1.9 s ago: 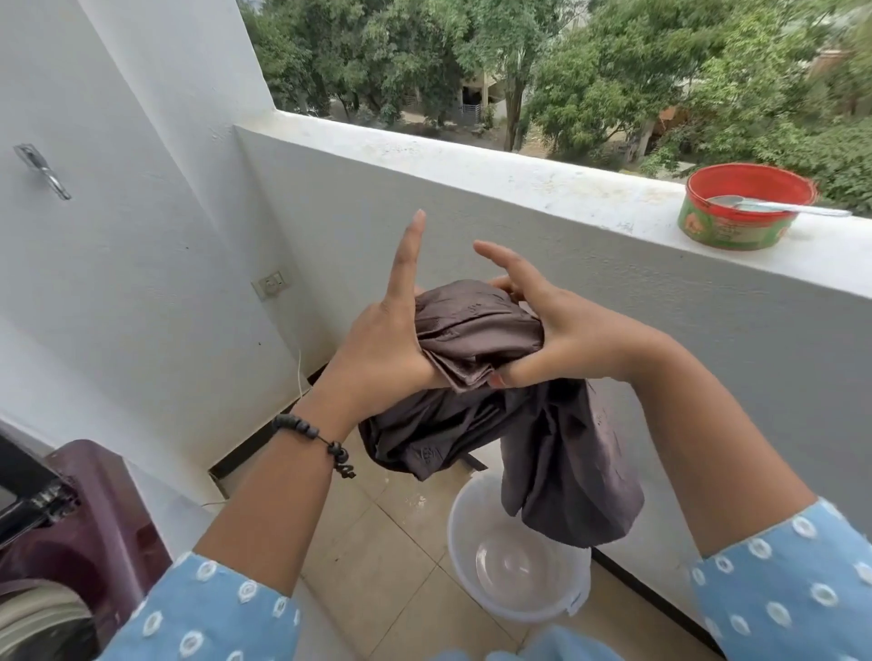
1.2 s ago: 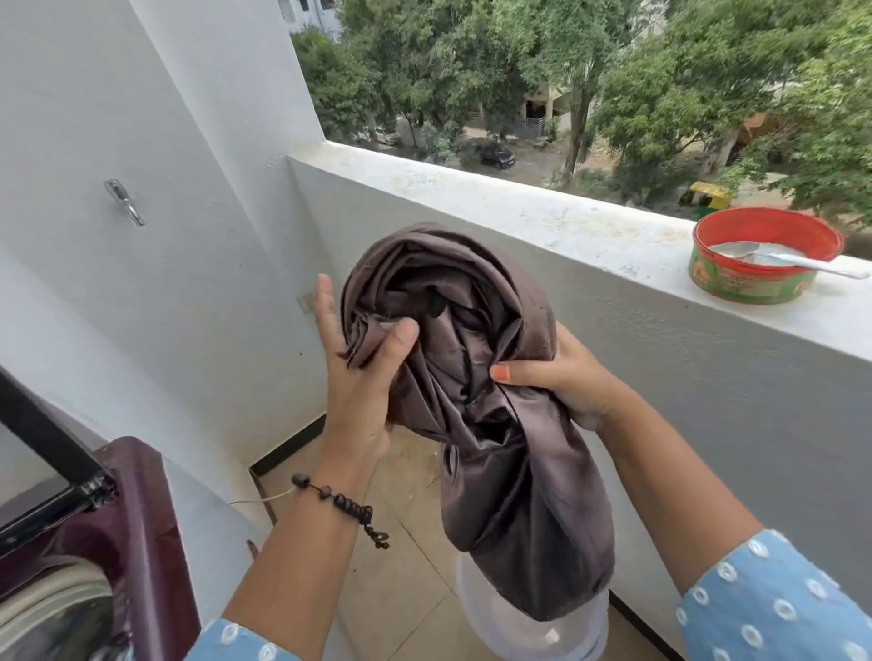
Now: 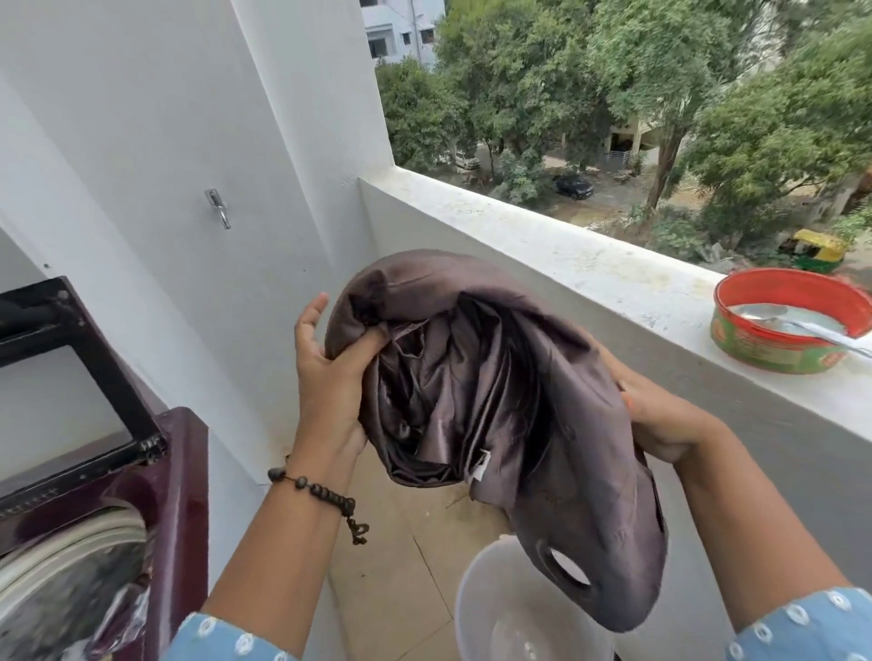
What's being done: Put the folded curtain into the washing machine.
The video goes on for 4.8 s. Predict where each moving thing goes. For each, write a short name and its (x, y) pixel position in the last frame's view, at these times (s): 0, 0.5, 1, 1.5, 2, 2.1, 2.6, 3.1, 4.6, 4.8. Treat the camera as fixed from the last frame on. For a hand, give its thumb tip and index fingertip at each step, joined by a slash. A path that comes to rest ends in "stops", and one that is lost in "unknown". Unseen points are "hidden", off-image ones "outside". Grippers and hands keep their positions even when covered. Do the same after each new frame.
brown satin eyelet curtain: (484, 388) (447, 390) (327, 427) (159, 490) outside outside (73, 621) (79, 621) (84, 639) (82, 645)
left hand: (390, 331)/(340, 297) (383, 374)/(376, 358) (246, 437)/(256, 417) (9, 525)/(51, 499) outside outside outside outside outside/(140, 602) outside/(145, 614)
right hand: (590, 398)/(552, 322) (505, 442)/(477, 380) (361, 439)/(339, 410) (143, 496)/(129, 473) outside outside (45, 588)/(34, 594) (85, 554)/(85, 543) (121, 634)/(136, 595) (109, 634)/(113, 622)

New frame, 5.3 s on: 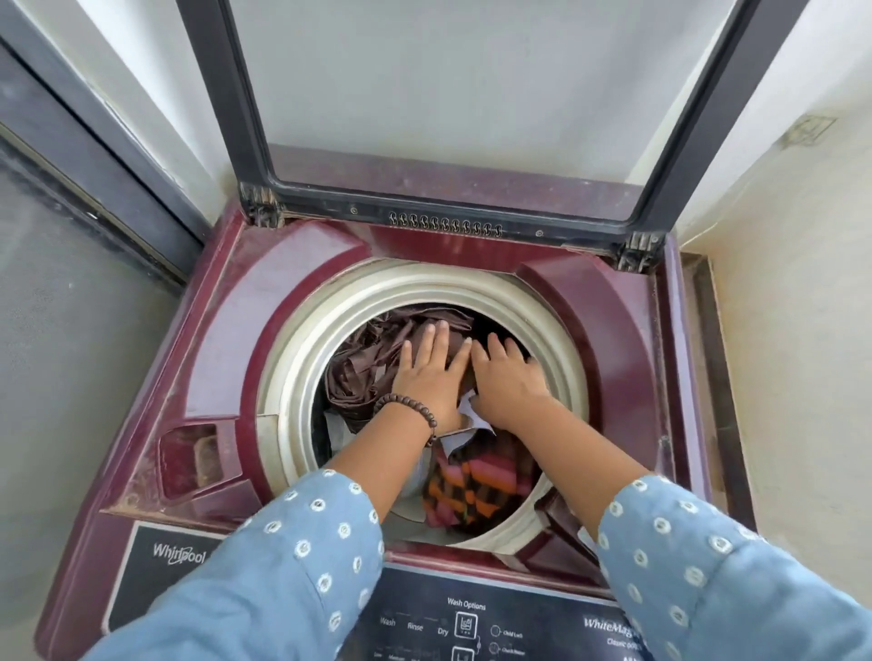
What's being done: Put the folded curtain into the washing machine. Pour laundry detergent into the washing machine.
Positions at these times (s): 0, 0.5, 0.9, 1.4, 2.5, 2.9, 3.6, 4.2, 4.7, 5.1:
left hand: (470, 412)/(465, 333) (561, 400)/(543, 279) outside unknown
right hand: (474, 392)/(477, 335) (542, 404)/(575, 297) outside unknown

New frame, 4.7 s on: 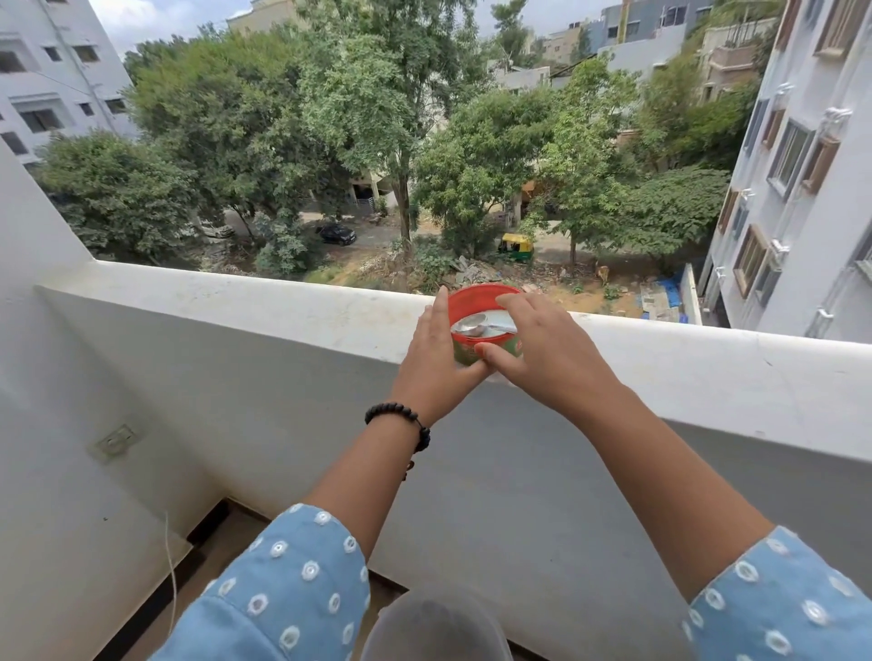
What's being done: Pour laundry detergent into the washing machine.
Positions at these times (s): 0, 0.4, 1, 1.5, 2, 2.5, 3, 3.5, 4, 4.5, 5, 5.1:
red and green detergent tub: (481, 324) (482, 318) (363, 384) (18, 628) outside outside outside outside outside outside outside outside
metal measuring spoon: (484, 330) (486, 326) (377, 397) (14, 646) outside outside hidden outside outside outside outside outside
left hand: (501, 354)/(443, 286) (495, 348)/(447, 281) (399, 421)/(315, 346) (101, 639)/outside outside unknown
right hand: (481, 345)/(497, 300) (485, 337)/(495, 305) (374, 419)/(384, 373) (71, 631)/(92, 579) outside outside outside outside outside outside outside outside

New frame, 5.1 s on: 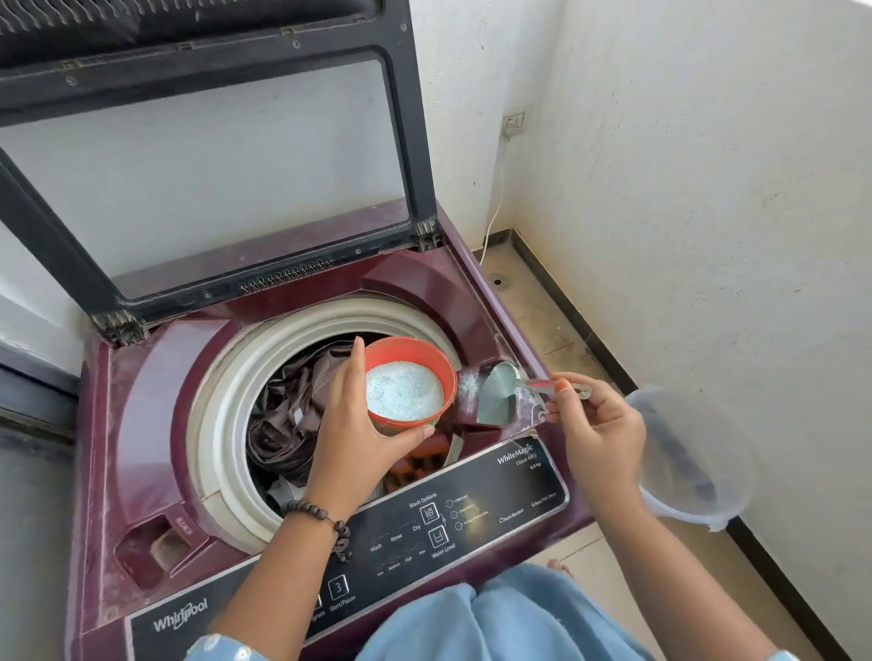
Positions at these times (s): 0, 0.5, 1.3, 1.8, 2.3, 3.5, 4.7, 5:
red and green detergent tub: (406, 386) (410, 387) (418, 383) (425, 385) (425, 383) (405, 386) stops
metal measuring spoon: (534, 384) (502, 393) (447, 401) (452, 396) (534, 365) (506, 388) (414, 386) (430, 373)
left hand: (429, 428)/(356, 336) (430, 437)/(363, 337) (443, 430)/(373, 326) (447, 434)/(382, 330) (447, 432)/(381, 330) (425, 434)/(359, 333) (428, 428)/(351, 327) (432, 428)/(355, 328)
right hand: (564, 384)/(550, 381) (515, 408)/(507, 397) (476, 399)/(463, 389) (495, 391)/(478, 388) (577, 374)/(562, 365) (525, 404)/(515, 393) (448, 382)/(447, 373) (467, 377)/(459, 368)

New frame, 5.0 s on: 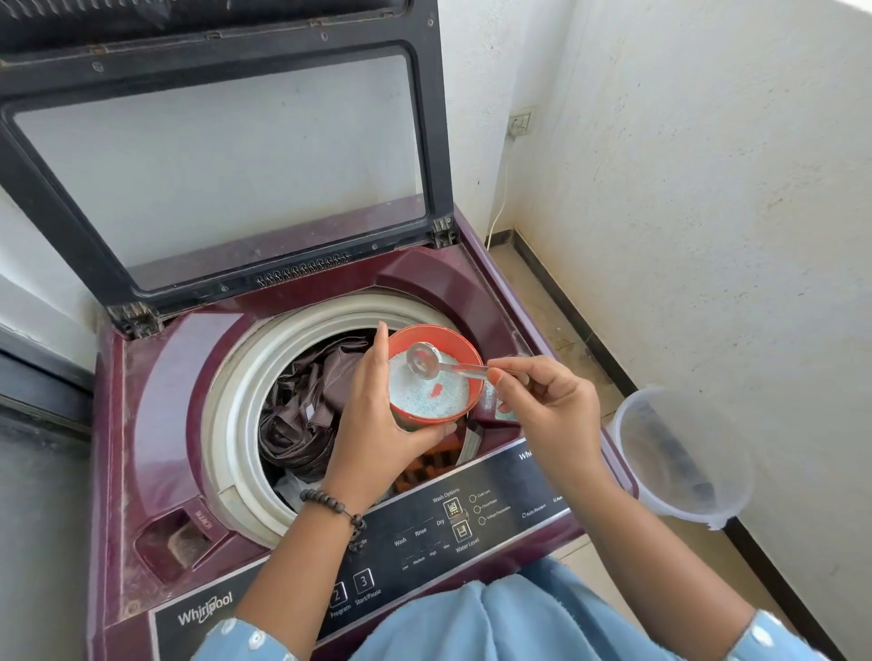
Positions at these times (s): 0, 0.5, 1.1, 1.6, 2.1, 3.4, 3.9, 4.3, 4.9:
red and green detergent tub: (432, 375) (432, 377) (449, 380) (433, 386) (435, 387) (671, 365) outside outside outside
metal measuring spoon: (458, 368) (434, 396) (528, 357) (541, 393) (540, 380) (688, 377) outside outside outside
left hand: (457, 423)/(381, 322) (454, 422)/(378, 323) (469, 428)/(399, 327) (449, 434)/(387, 338) (451, 435)/(388, 337) (690, 432)/(617, 280) outside outside outside
right hand: (494, 373)/(488, 363) (473, 397)/(468, 392) (579, 377)/(570, 368) (567, 408)/(563, 398) (566, 401)/(563, 387) (669, 432)/(688, 332) outside outside outside

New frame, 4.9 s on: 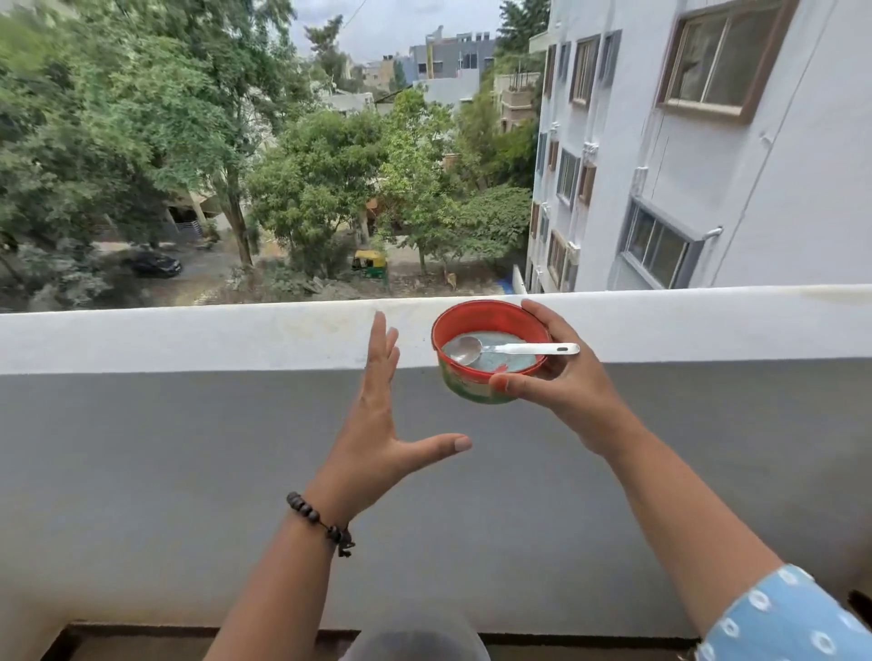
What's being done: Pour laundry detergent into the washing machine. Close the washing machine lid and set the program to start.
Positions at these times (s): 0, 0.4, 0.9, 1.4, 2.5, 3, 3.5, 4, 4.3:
red and green detergent tub: (489, 350) (451, 318) (448, 315) (448, 315) hidden hidden hidden hidden hidden
metal measuring spoon: (511, 349) (465, 310) (456, 314) (456, 314) hidden hidden hidden hidden hidden
left hand: (473, 442)/(382, 310) (442, 381)/(377, 273) (435, 366)/(376, 262) (413, 383)/(318, 263) unknown
right hand: (496, 390)/(517, 312) (455, 349)/(479, 283) (466, 334)/(504, 249) (412, 350)/(431, 238) unknown

